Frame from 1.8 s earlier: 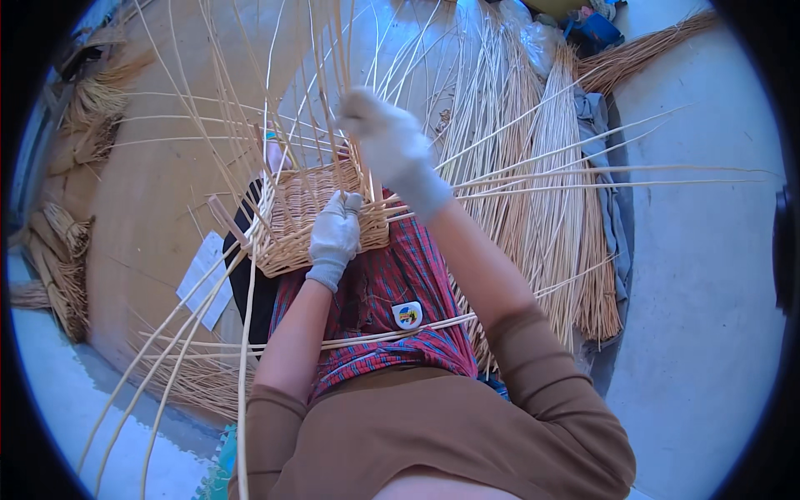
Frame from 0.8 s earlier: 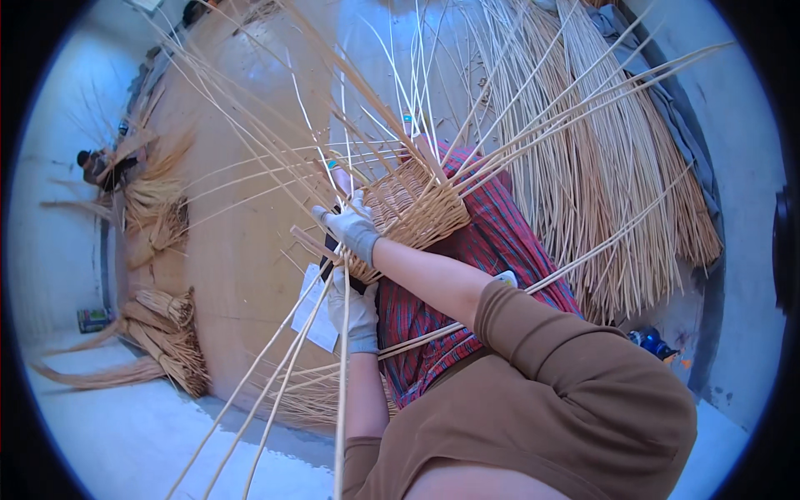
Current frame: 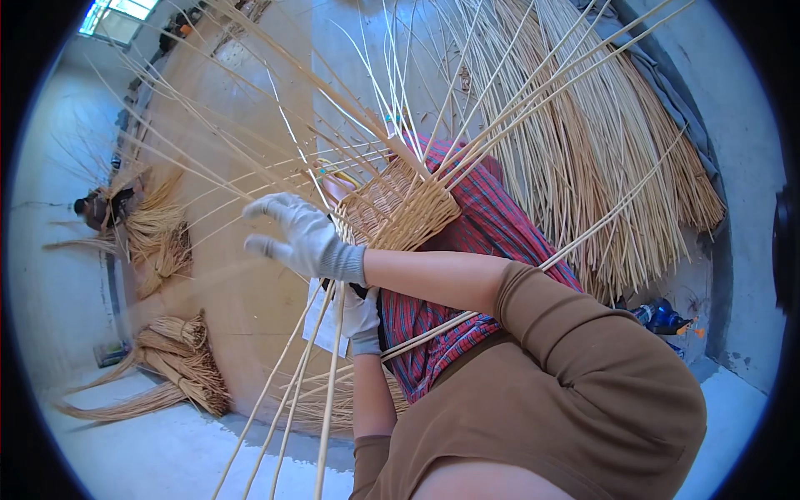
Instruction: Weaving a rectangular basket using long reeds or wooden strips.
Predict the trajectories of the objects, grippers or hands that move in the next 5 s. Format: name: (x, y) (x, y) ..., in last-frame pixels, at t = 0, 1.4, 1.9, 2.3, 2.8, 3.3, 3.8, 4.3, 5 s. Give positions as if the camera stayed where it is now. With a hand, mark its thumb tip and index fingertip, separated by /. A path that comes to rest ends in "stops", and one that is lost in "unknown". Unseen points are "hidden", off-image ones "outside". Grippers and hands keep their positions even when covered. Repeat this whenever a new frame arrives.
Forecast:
rectangular wicker basket in progress: (394, 212) (380, 220) (381, 217) (387, 213) (387, 220) (391, 217) (388, 223) stops
left hand: (378, 286)/(343, 272) (380, 241)/(377, 245) (381, 240)/(377, 248) (370, 237)/(377, 245) (384, 223)/(372, 210) (397, 195)/(407, 209) (424, 241)/(385, 201) (353, 285)/(346, 283) (323, 286)/(308, 276)
right hand: (258, 233)/(264, 219) (413, 196)/(418, 188) (406, 264)/(409, 261) (313, 186)/(278, 166) (470, 164)/(465, 158) (415, 138)/(403, 122) (423, 230)/(389, 195) (417, 254)/(397, 227) (385, 408)/(389, 385)

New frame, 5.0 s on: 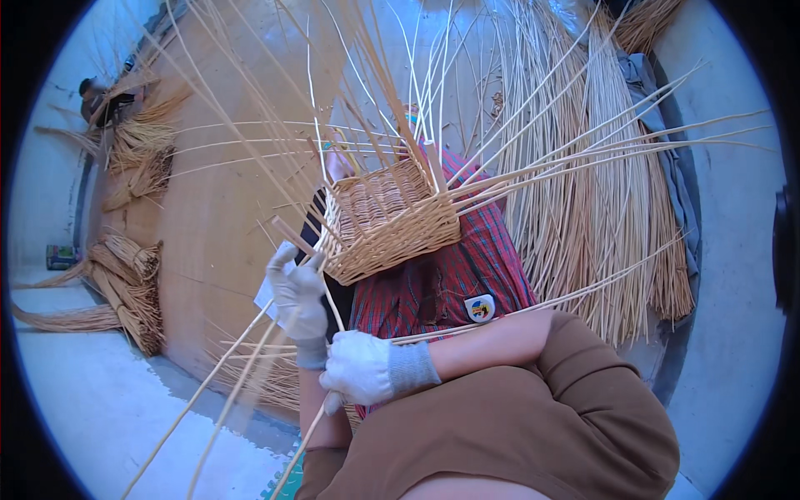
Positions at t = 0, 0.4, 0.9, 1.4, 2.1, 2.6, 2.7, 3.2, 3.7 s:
left hand: (306, 266)/(293, 250) (300, 293)/(308, 282) (358, 251)/(330, 238) (350, 240)/(329, 241) (383, 223)/(383, 227) (382, 211)/(376, 222) (387, 211)/(374, 222) (421, 189)/(423, 196) (418, 195)/(402, 185)
right hand: (337, 406)/(345, 384) (413, 183)/(395, 203) (410, 207)/(410, 199) (298, 183)/(276, 158) (411, 201)/(403, 182) (460, 171)/(459, 160) (466, 180)/(461, 171) (474, 148)/(483, 141) (507, 128)/(513, 113)

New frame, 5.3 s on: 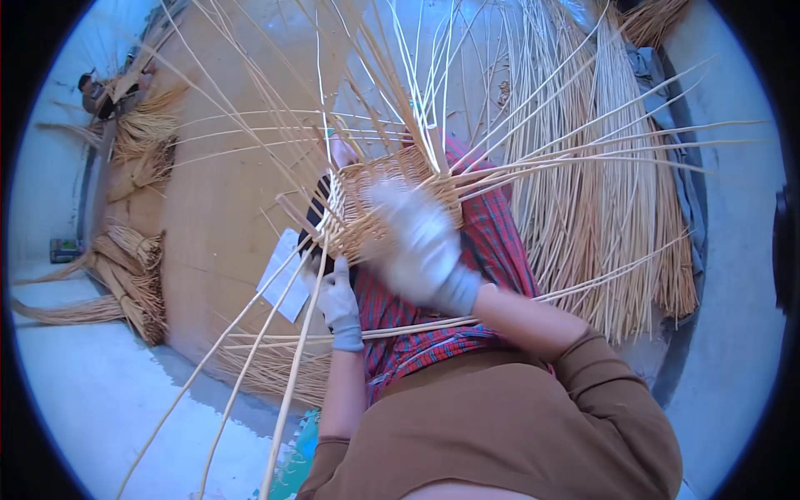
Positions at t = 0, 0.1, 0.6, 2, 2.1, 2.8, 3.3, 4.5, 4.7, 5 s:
left hand: (346, 254)/(332, 249) (333, 253)/(317, 247) (344, 240)/(338, 234) (405, 187)/(408, 195) (398, 179)/(400, 191) (407, 180)/(405, 186) (381, 213)/(379, 210) (360, 231)/(334, 223) (362, 229)/(335, 225) (357, 219)/(343, 227)
right hand: (369, 245)/(365, 202) (308, 356)/(280, 342) (416, 169)/(419, 157) (427, 145)/(424, 131) (370, 120)/(353, 89) (453, 135)/(443, 128) (463, 182)/(455, 201) (400, 191)/(402, 184) (398, 235)/(393, 236) (304, 164)/(277, 123)

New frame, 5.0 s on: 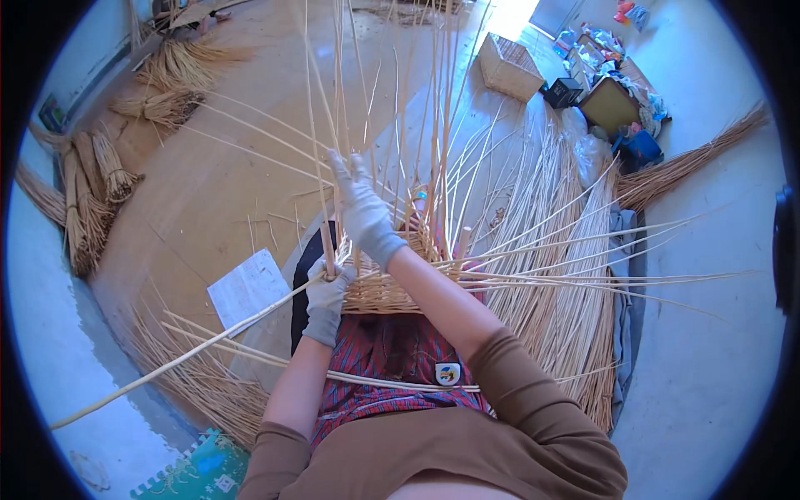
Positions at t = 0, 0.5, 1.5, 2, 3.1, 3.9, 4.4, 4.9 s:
left hand: (354, 272)/(338, 274) (359, 278)/(357, 267) (408, 247)/(402, 232) (433, 254)/(430, 262) (327, 299)/(319, 271) (338, 273)/(330, 266) (363, 266)/(359, 269) (368, 259)/(364, 262)
right hand: (348, 205)/(351, 159) (456, 268)/(467, 261) (500, 255)/(511, 251) (456, 219)/(472, 215) (331, 199)/(336, 205) (376, 262)/(366, 266) (409, 255)/(417, 247) (363, 176)/(374, 141)

